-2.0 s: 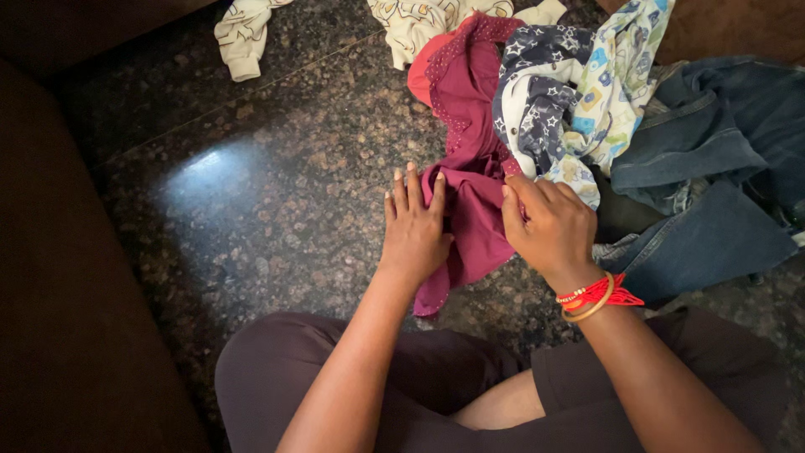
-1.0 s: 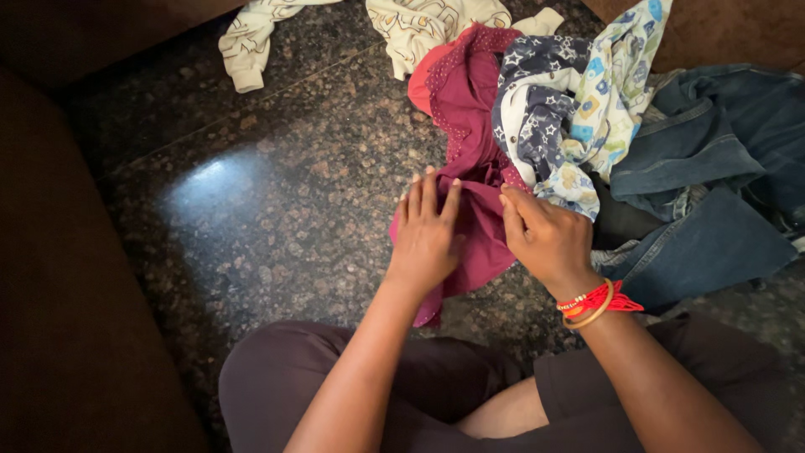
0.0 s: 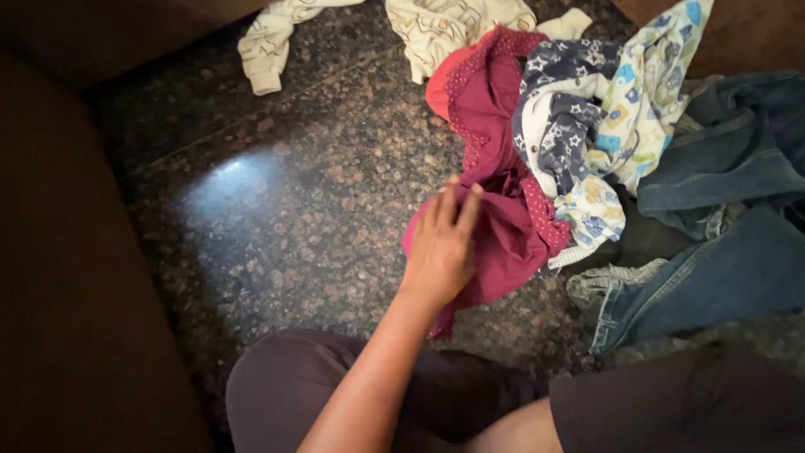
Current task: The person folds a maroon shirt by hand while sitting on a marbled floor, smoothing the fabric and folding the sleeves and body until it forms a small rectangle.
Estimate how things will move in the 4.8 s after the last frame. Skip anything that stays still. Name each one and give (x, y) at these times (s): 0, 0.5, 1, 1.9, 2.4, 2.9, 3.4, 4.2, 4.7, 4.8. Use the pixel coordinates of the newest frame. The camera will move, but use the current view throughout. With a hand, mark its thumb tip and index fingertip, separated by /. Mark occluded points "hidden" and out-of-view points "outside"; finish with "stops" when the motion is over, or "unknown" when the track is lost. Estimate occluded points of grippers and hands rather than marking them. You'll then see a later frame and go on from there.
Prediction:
maroon dotted shirt: (491, 201) (494, 200) (553, 192) (493, 241) (515, 259) (492, 267) (506, 262) (533, 285) (554, 258) (555, 250)
left hand: (460, 242)/(474, 185) (480, 228)/(477, 243) (493, 243)/(468, 256) (437, 230)/(468, 199) (605, 358)/(628, 369) (479, 241)/(460, 170) (412, 241)/(392, 227) (463, 274)/(469, 191) (433, 230)/(425, 202) (411, 210)/(398, 189)
right hand: (434, 373)/(430, 365) (532, 237)/(549, 211) (694, 174)/(704, 151) (533, 274)/(530, 255) (590, 261)/(576, 230) (479, 274)/(499, 215) (589, 201)/(574, 180) (589, 240)/(591, 211) (700, 171)/(708, 184) (726, 175)/(730, 171)

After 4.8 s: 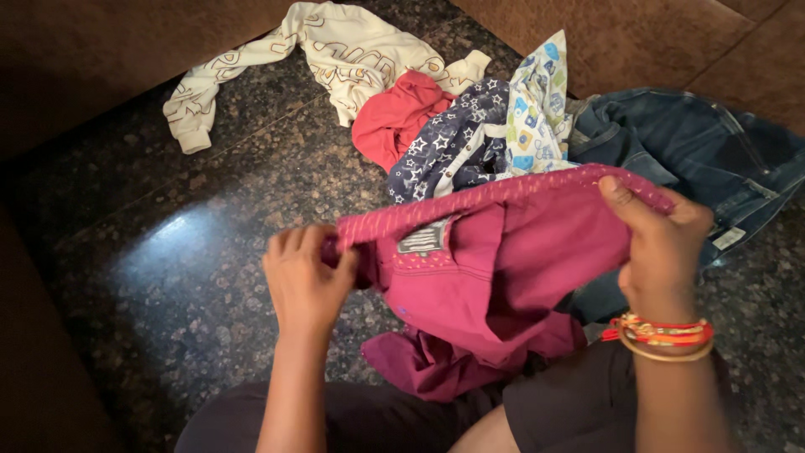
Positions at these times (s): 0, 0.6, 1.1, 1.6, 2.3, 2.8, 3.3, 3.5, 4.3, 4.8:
maroon dotted shirt: (478, 271) (406, 281) (451, 257) (445, 269) (442, 286) (438, 292) stops
left hand: (345, 251)/(330, 234) (273, 232)/(256, 240) (383, 234)/(339, 218) (324, 264)/(321, 265) (447, 267)/(440, 253) (442, 269)/(441, 254) (438, 267)/(441, 265) (438, 265)/(442, 263) stops
right hand: (601, 188)/(605, 184) (409, 349)/(432, 317) (548, 199)/(555, 187) (561, 215)/(572, 218) (456, 250)/(452, 250) (465, 261)/(450, 240) (448, 269)/(451, 264) (454, 270)/(456, 263) (455, 266)/(452, 264) (457, 264)/(454, 263)

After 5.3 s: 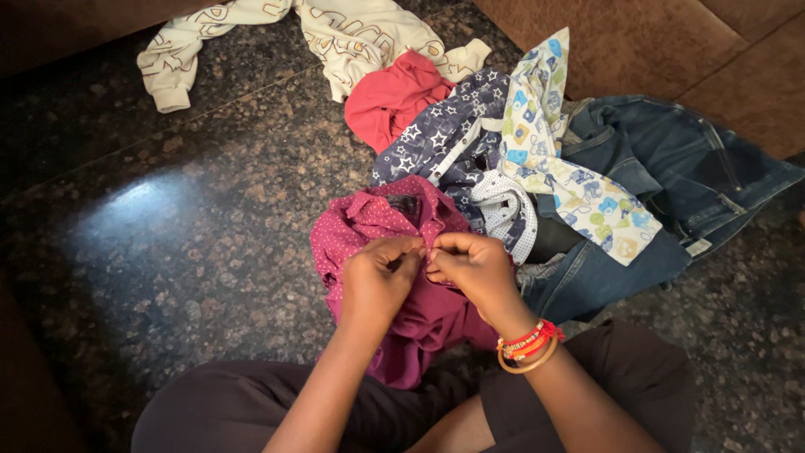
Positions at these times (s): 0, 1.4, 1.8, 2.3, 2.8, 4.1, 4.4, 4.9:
left hand: (414, 252)/(414, 241) (411, 246)/(389, 222) (413, 249)/(393, 218) (410, 255)/(392, 219) (409, 253)/(390, 217) (410, 256)/(381, 213) stops
right hand: (436, 252)/(430, 248) (430, 249)/(425, 241) (434, 248)/(429, 241) (432, 252)/(430, 248) (430, 256)/(424, 246) (426, 261)/(423, 242) stops

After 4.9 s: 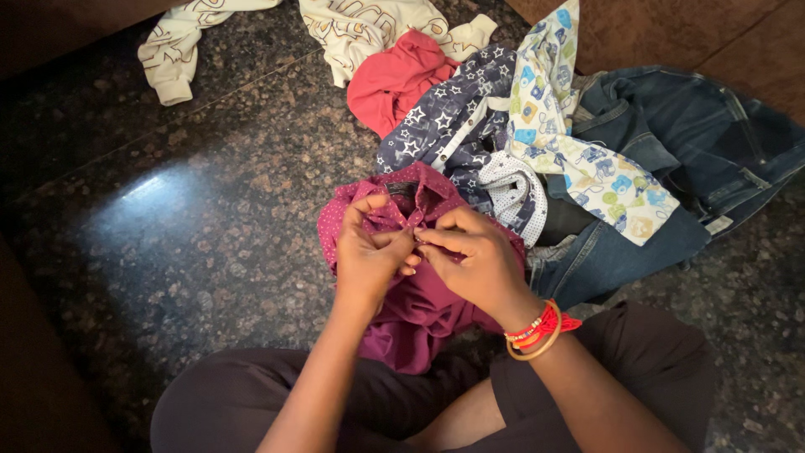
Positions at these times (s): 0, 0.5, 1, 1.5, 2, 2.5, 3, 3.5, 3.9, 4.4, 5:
maroon dotted shirt: (415, 274) (419, 272) (418, 273) (417, 271) (419, 270) (419, 270) (414, 265) (416, 239) (417, 245) stops
left hand: (410, 233)/(383, 203) (417, 237)/(393, 208) (417, 244)/(398, 209) (414, 238)/(390, 208) (417, 237)/(395, 211) (423, 240)/(396, 210) (393, 221)/(371, 198) (334, 155)/(301, 116) (324, 219)/(317, 205) (368, 212)/(359, 202) (374, 209)/(362, 211)
right hand: (425, 250)/(422, 232) (434, 248)/(430, 232) (434, 255)/(430, 239) (440, 246)/(437, 224) (440, 243)/(439, 230) (446, 236)/(444, 227) (447, 243)/(440, 208) (499, 203)/(500, 192) (506, 191)/(499, 201) (486, 213)/(489, 211) (484, 206)/(475, 207)

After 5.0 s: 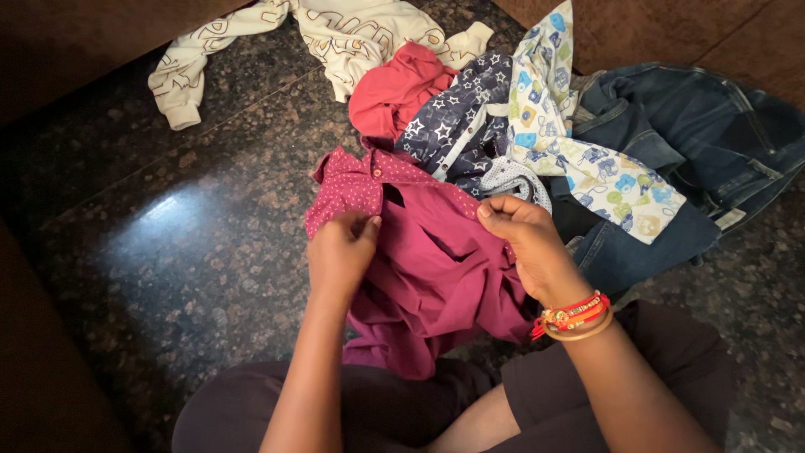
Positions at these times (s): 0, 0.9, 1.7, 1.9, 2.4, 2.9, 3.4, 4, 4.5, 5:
maroon dotted shirt: (421, 254) (409, 264) (407, 265) (407, 264) (410, 263) (400, 250) (467, 211) (456, 223) (437, 217) (431, 215)
left hand: (376, 220)/(365, 222) (408, 234)/(418, 232) (407, 229)/(417, 231) (423, 246)/(426, 235) (393, 271)/(387, 221) (439, 288)/(441, 257) (397, 238)/(389, 225) (444, 282)/(430, 266) (446, 266)/(459, 236) (458, 257)/(456, 239)
right hand: (483, 212)/(475, 213) (424, 282)/(421, 275) (439, 299)/(450, 284) (428, 254)/(438, 219) (449, 306)/(452, 266) (456, 266)/(434, 241) (543, 177)/(635, 114) (541, 189)/(545, 202) (470, 271)/(451, 203) (455, 240)/(470, 225)

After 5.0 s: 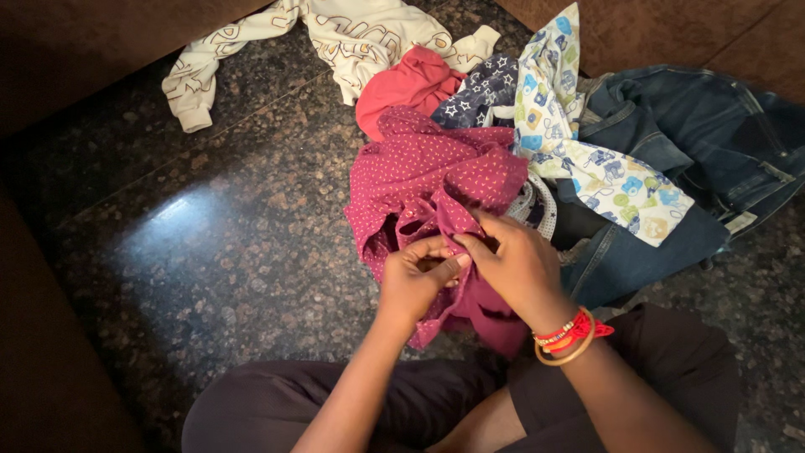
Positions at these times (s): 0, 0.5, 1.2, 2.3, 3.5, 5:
maroon dotted shirt: (438, 216) (433, 220) (423, 222) (416, 228) stops
left hand: (464, 259)/(462, 241) (437, 244)/(430, 236) (427, 239)/(422, 231) (403, 233)/(390, 226) (447, 264)/(441, 232) (446, 254)/(432, 224)
right hand: (462, 241)/(477, 226) (456, 249)/(465, 234) (476, 248)/(477, 236) (454, 277)/(449, 267) (484, 245)/(479, 225) (463, 245)/(471, 227)

